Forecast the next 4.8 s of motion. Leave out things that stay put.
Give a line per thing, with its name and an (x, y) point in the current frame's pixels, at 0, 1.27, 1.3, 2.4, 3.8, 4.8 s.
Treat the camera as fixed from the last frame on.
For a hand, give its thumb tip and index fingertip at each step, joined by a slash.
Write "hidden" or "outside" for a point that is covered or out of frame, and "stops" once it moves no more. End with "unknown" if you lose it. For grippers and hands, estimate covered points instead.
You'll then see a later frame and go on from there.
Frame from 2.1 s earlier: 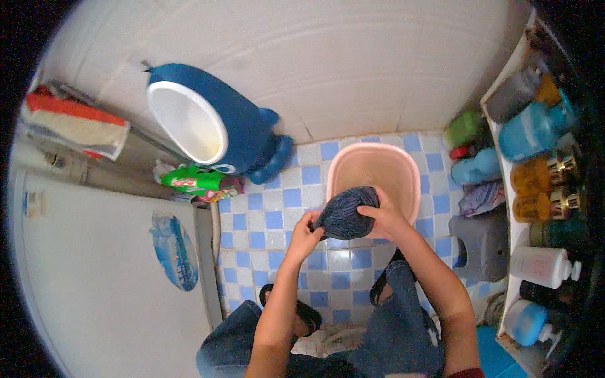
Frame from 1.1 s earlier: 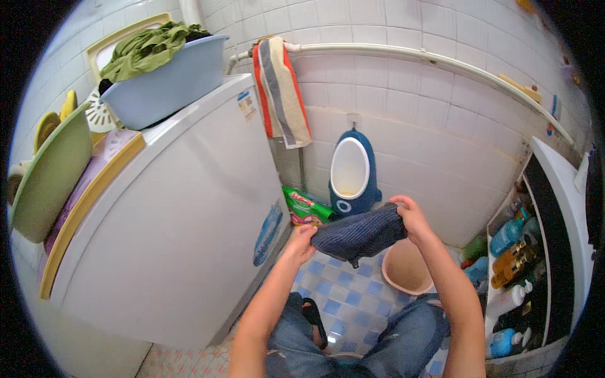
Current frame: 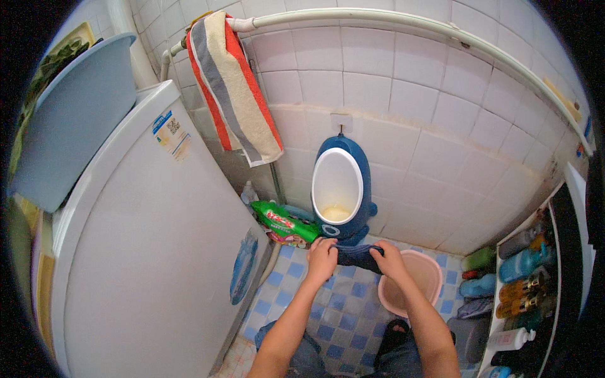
dark blue striped cloth: (357, 256) (311, 242) (309, 241) (267, 275) (318, 253) (331, 248)
white urinal insert bowl: (337, 186) (334, 186) (333, 186) (304, 253) (289, 263) (289, 263)
blue child urinal frame: (344, 198) (344, 198) (344, 198) (344, 198) (345, 196) (356, 205)
left hand: (332, 247)/(336, 242) (312, 220)/(306, 221) (311, 220)/(305, 221) (266, 255)/(263, 250) (320, 238)/(316, 228) (336, 235)/(324, 214)
right hand: (369, 252)/(372, 248) (347, 163)/(350, 155) (347, 164)/(350, 156) (313, 222)/(318, 214) (357, 179)/(373, 166) (366, 169)/(379, 163)

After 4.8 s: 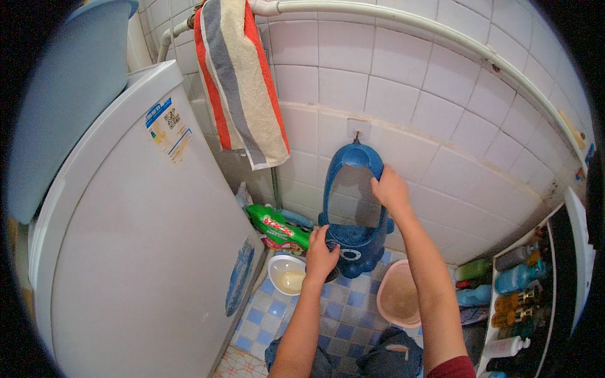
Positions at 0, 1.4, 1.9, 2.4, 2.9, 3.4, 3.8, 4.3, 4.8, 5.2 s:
dark blue striped cloth: (332, 260) hidden (298, 283) (296, 284) (299, 285) (304, 290) (314, 323) (320, 342) (328, 337) (353, 346)
blue child urinal frame: (356, 215) (354, 242) (348, 245) (349, 246) (351, 247) (355, 251) (379, 293) (365, 331) (352, 337) (352, 331)
right hand: (372, 179)/(386, 174) (358, 165)/(357, 140) (359, 157)/(360, 137) (360, 139)/(365, 145) (356, 137)/(363, 143) (369, 139)/(375, 154) (403, 186)/(404, 205) (376, 279)/(373, 281) (358, 302)/(357, 297) (358, 359)/(353, 340)

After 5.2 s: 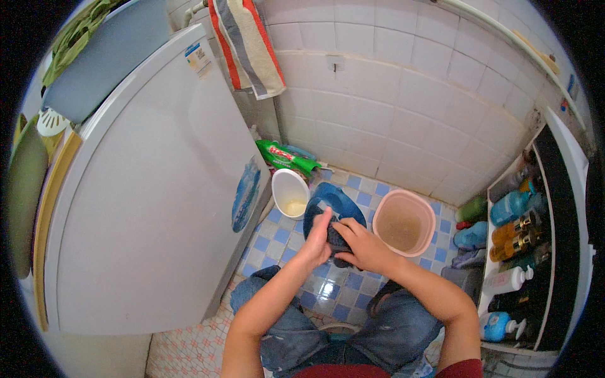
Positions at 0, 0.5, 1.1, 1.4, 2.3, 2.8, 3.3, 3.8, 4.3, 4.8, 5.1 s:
dark blue striped cloth: (338, 240) (345, 217) (336, 203) (333, 218) (336, 214) (352, 197) (340, 200) (339, 193) (344, 204) stops
left hand: (327, 209)/(335, 215) (329, 199)/(327, 182) (324, 197)/(321, 205) (318, 192)/(314, 203) (324, 192)/(318, 204) (327, 196)/(320, 207) (325, 196)/(318, 207) (323, 197)/(317, 207) (323, 192)/(320, 204) stops
right hand: (341, 252)/(335, 226) (360, 225)/(349, 209) (344, 219)/(339, 196) (344, 225)/(336, 205) (348, 218)/(340, 197) (353, 211)/(352, 182) (358, 212)/(346, 187) (346, 204)/(347, 186) (350, 218)/(340, 205) (346, 220)/(334, 203) (344, 219)/(335, 199)

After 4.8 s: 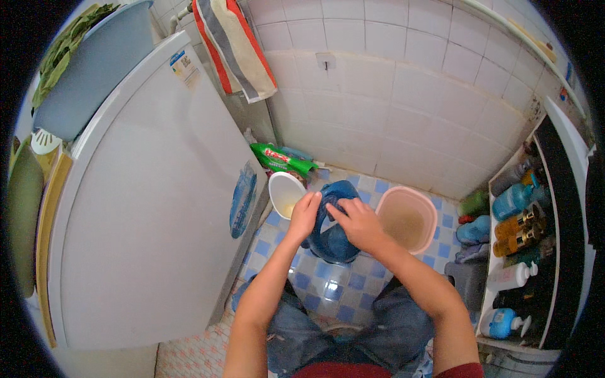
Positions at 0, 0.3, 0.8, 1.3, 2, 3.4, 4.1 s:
dark blue striped cloth: (337, 210) (340, 209) (344, 192) (349, 198) (353, 192) (335, 224) (342, 220)
left hand: (317, 193)/(316, 205) (317, 192)/(317, 205) (322, 197)/(318, 209) (323, 198)/(317, 210) (327, 201)/(328, 213) (303, 196)/(328, 201) (314, 197)/(332, 203)
right hand: (345, 222)/(332, 206) (343, 221)/(333, 202) (350, 205)/(341, 186) (356, 204)/(346, 190) (360, 204)/(351, 186) (349, 233)/(331, 219) (351, 232)/(336, 216)

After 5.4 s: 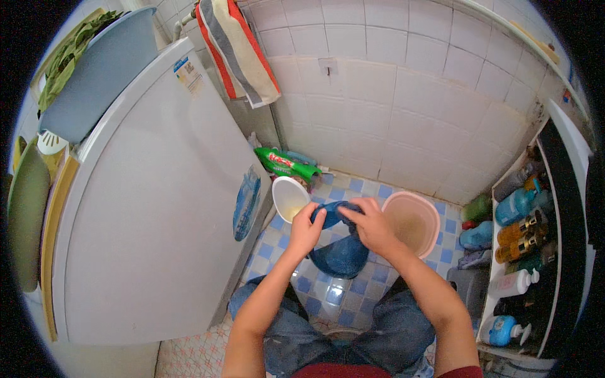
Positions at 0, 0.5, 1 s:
dark blue striped cloth: (349, 212) (351, 218) (326, 213)
left hand: (325, 209)/(322, 209) (309, 207)/(305, 212) (314, 211)/(307, 220)
right hand: (363, 220)/(346, 207) (357, 229)/(339, 218) (338, 221)/(323, 205)

